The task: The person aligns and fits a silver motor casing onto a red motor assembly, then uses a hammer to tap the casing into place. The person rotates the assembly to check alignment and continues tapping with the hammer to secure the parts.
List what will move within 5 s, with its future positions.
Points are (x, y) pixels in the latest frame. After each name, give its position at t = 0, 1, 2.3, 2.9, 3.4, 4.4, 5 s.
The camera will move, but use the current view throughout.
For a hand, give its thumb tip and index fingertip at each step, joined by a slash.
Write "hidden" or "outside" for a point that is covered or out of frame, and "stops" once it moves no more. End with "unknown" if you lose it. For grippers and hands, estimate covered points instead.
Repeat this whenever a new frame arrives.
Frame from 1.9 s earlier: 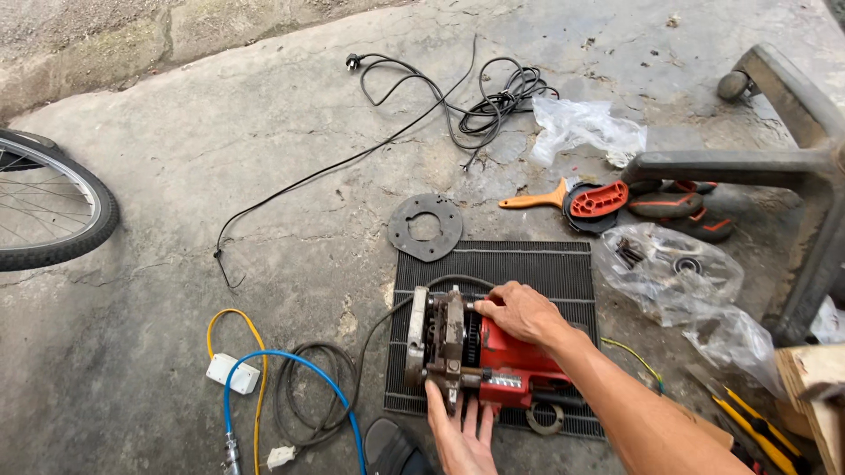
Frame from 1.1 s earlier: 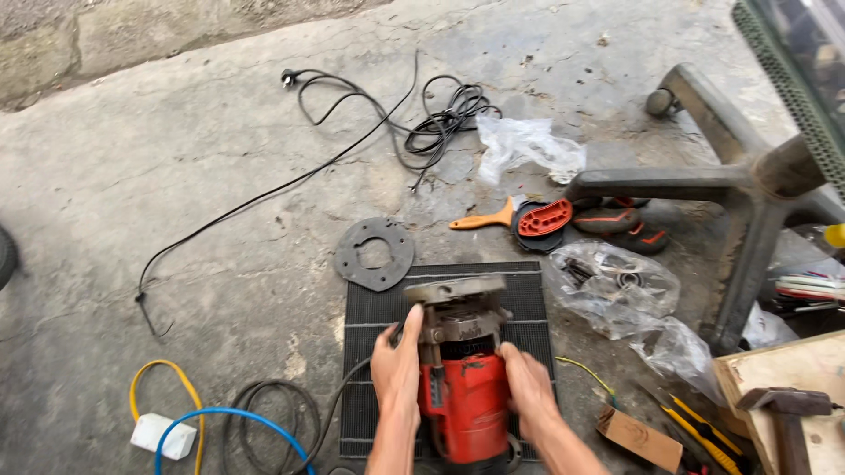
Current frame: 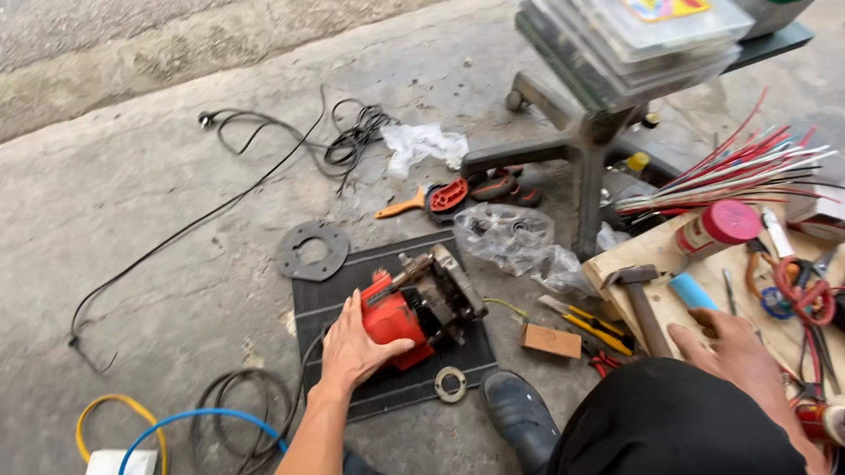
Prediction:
red motor assembly with silver casing: (409, 311) (404, 318) (402, 322) (410, 310) (410, 310) (401, 296) (396, 299)
hammer with wooden handle: (646, 317) (475, 262) (463, 267) (525, 287) (533, 349) (528, 346) (508, 349)
left hand: (413, 348)/(356, 298) (459, 313)/(372, 292) (456, 317)/(371, 297) (447, 323)/(366, 298) (442, 310)/(364, 290) (426, 266)/(364, 271) (426, 268)/(364, 271)
right hand: (687, 335)/(703, 324) (465, 267)/(461, 245) (455, 263)/(457, 234) (521, 310)/(523, 277) (526, 354)/(529, 330) (527, 367)/(521, 352) (509, 382)/(510, 364)

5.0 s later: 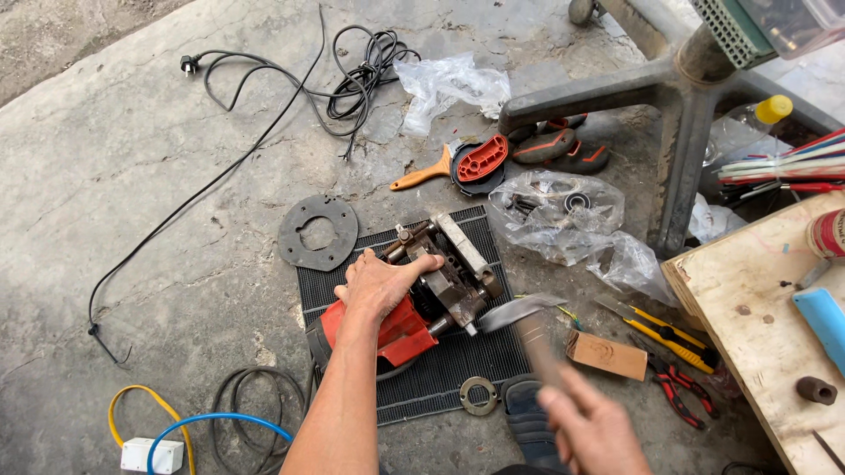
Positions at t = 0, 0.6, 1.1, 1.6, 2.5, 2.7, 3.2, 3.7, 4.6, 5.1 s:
red motor assembly with silver casing: (407, 301) (406, 308) (398, 304) (400, 313) (396, 319) (396, 317) (399, 330) stops
hammer with wooden handle: (544, 363) (558, 368) (546, 368) (541, 358) (530, 337) (507, 352) (547, 358) (650, 338) (593, 332) (552, 327)
left hand: (442, 268)/(370, 262) (439, 269)/(369, 260) (434, 272)/(369, 258) (429, 275)/(362, 240) (433, 280)/(376, 248) (437, 286)/(374, 249) (452, 314)/(369, 265) (329, 325)/(315, 308) (316, 340)/(311, 324) (329, 327)/(331, 311)

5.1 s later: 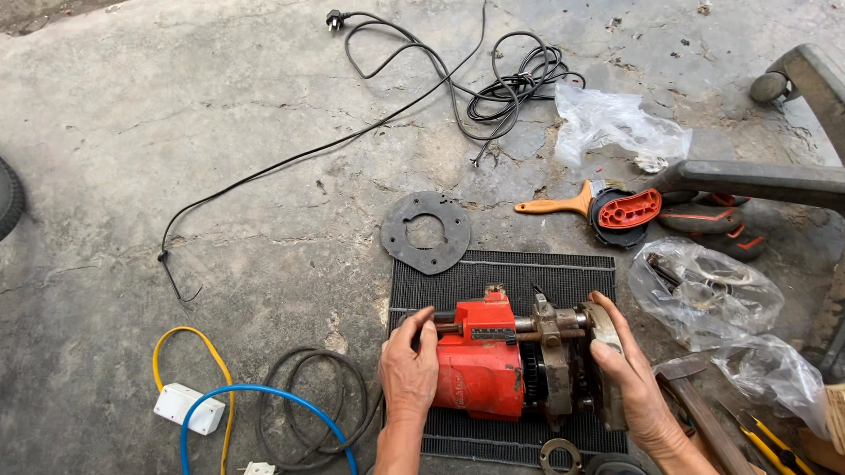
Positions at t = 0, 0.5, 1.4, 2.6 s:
red motor assembly with silver casing: (508, 367) (508, 366) (502, 354) (541, 347)
left hand: (427, 333)/(428, 315) (413, 318)/(425, 311) (413, 325)/(392, 312) (434, 371)/(446, 362)
right hand: (599, 348)/(597, 298) (591, 348)/(587, 304) (589, 320)/(574, 287) (634, 258)/(616, 263)

